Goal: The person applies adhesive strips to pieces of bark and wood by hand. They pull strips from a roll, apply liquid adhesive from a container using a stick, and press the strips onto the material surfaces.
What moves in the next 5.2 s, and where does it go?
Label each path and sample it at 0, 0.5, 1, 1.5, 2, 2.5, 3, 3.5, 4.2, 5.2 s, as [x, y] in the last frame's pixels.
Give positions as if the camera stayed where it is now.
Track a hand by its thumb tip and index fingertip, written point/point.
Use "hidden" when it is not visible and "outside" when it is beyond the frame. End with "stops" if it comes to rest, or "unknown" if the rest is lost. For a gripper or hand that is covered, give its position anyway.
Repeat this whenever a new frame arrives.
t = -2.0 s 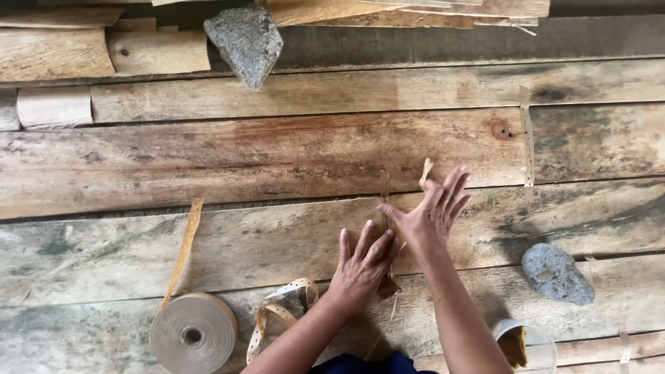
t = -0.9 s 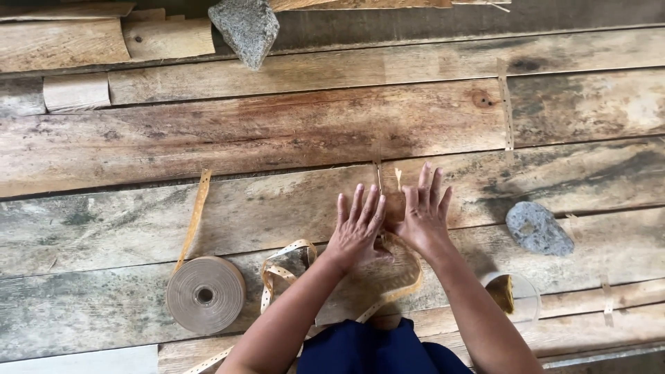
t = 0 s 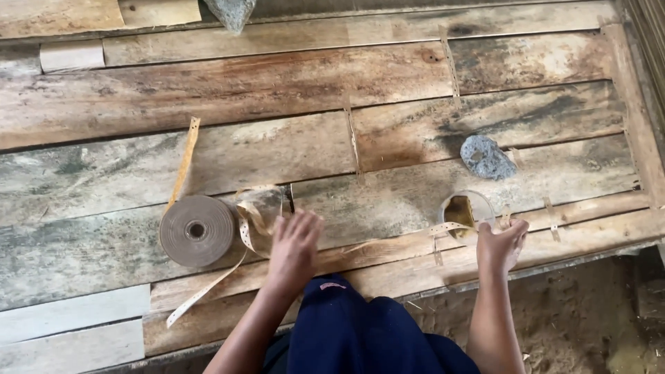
perforated brown paper tape strip: [390, 239] [381, 255] [323, 264] [391, 220] [410, 198] [371, 208] [293, 240] [299, 267] [319, 230] [321, 227]
clear plastic cup with yellow-brown sponge: [465, 216] [390, 205] [385, 201] stops
left hand: [312, 247]/[324, 220] [282, 247]/[261, 231] [225, 262]/[214, 241] [340, 253]/[337, 262] [367, 226]/[363, 242] [365, 216]/[368, 226] [274, 264]/[262, 269] [302, 298]/[318, 281] [277, 249]/[280, 247] [290, 208]/[288, 204]
right hand: [482, 230]/[507, 226] [410, 210]/[427, 207] [421, 207]/[420, 206] [469, 194]/[479, 178] [513, 171]/[517, 152] [378, 232]/[368, 201] [381, 234]/[369, 205] [323, 212]/[278, 235] [339, 254]/[337, 221] [324, 247]/[315, 239]

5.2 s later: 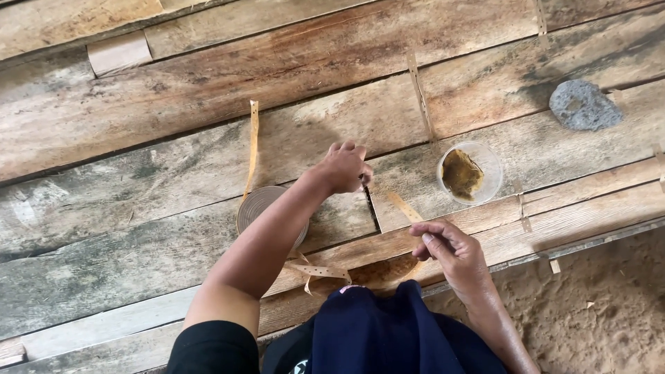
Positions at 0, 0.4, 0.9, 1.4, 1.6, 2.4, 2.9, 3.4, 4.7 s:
perforated brown paper tape strip: [407, 211] [404, 207] [406, 203] [385, 205] [395, 207] [380, 207] [374, 203] stops
left hand: [363, 190]/[361, 187] [366, 191]/[364, 189] [368, 188]/[368, 185] [377, 177]/[380, 176] [386, 185]/[386, 188] [361, 172]/[358, 169] [355, 153]/[355, 150] [358, 152]/[354, 150] [354, 148]/[347, 142]
right hand: [423, 235]/[412, 227] [422, 228]/[412, 220] [424, 223]/[413, 213] [402, 236]/[399, 216] [400, 241]/[403, 227] [394, 237]/[395, 216] [384, 241]/[391, 214] [383, 236]/[392, 212] [384, 233]/[392, 211]

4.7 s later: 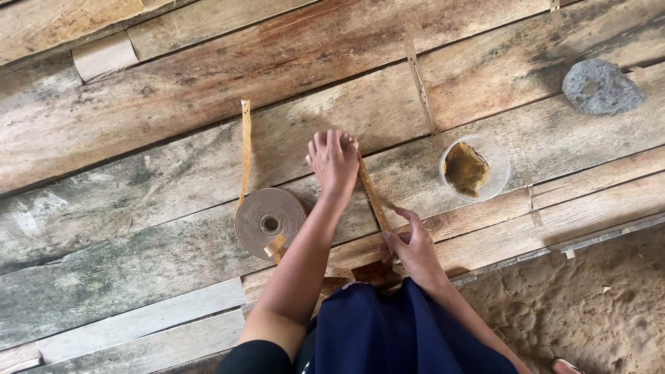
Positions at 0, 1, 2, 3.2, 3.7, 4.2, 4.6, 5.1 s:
perforated brown paper tape strip: [374, 203] [377, 206] [379, 215] [380, 220] [381, 220] [382, 228] [382, 230] [388, 240]
left hand: [352, 145]/[344, 140] [366, 184]/[363, 151] [365, 183]/[365, 154] [378, 194]/[365, 152] [385, 202]/[369, 154] [387, 214]/[388, 190] [391, 230]/[387, 191] [392, 233]/[387, 192]
right hand: [385, 234]/[394, 211] [385, 235]/[393, 211] [388, 243]/[387, 243] [383, 244]/[385, 254] [384, 246]/[384, 255] [385, 241]/[389, 251] [384, 240]/[391, 252] [393, 251]/[394, 258]

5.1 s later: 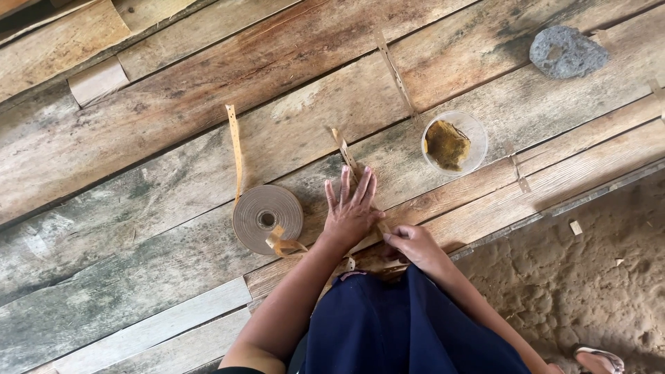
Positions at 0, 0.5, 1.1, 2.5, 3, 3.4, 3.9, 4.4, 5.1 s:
perforated brown paper tape strip: [380, 223] [384, 234] [389, 247] [393, 254] [395, 254] [411, 284] [438, 263] [386, 212] [364, 203]
left hand: [383, 216]/[374, 177] [383, 217]/[374, 177] [383, 211]/[375, 178] [396, 243]/[394, 212] [403, 257]/[394, 213] [399, 254]/[394, 213] [376, 223]/[367, 192] [343, 142]/[320, 110] [332, 127]/[313, 100]
right hand: [387, 233]/[389, 240] [397, 265]/[399, 256] [406, 275]/[408, 278] [407, 274]/[409, 278] [408, 272]/[413, 275] [433, 268]/[435, 267] [465, 216]/[469, 191] [374, 150]/[380, 152] [344, 144]/[365, 124]

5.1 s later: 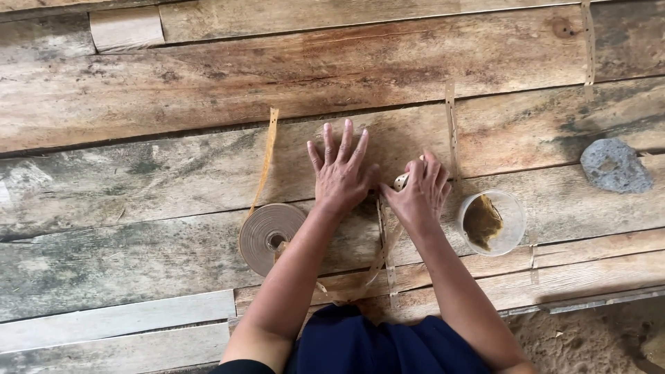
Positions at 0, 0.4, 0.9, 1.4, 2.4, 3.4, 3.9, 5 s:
perforated brown paper tape strip: [384, 252] [385, 255] [379, 267] [391, 286] [425, 282] [473, 289] [488, 263] [488, 245]
left hand: [378, 168]/[367, 133] [379, 171]/[368, 132] [390, 196]/[382, 164] [389, 193]/[386, 165] [425, 185]/[426, 151] [470, 276]/[479, 259] [447, 279]/[447, 242] [467, 271]/[459, 286]
right hand: [381, 185]/[410, 173] [377, 192]/[409, 176] [389, 232]/[412, 212] [401, 287]/[424, 258] [422, 293]/[428, 294] [527, 297]/[499, 277] [584, 272]/[569, 262] [643, 197]/[628, 190]

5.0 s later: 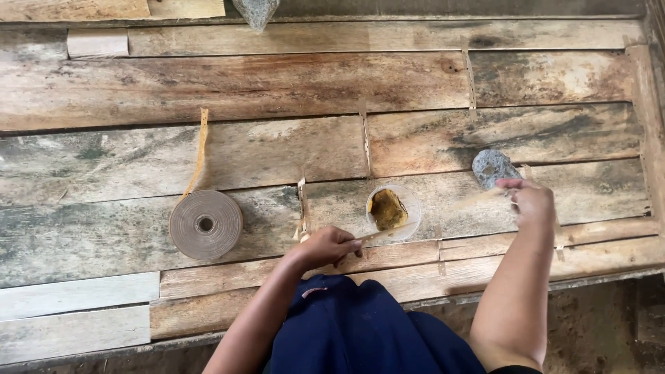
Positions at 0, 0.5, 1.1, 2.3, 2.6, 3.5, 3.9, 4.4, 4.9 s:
perforated brown paper tape strip: [390, 231] [384, 210] [359, 224] [290, 247] [292, 267] [303, 227] stops
left hand: [362, 245]/[357, 260] [367, 223]/[371, 235] [345, 229]/[349, 245] [298, 262]/[303, 237] [288, 230]/[294, 234] [297, 177]/[292, 176] [295, 176]/[291, 172] [300, 167]/[287, 166] [299, 170]/[289, 165]
right hand: [512, 192]/[500, 187] [459, 207]/[465, 183] [391, 239]/[375, 213] [301, 269]/[304, 261] [298, 291]/[301, 279] [304, 272]/[304, 279] [303, 276]/[303, 285] stops

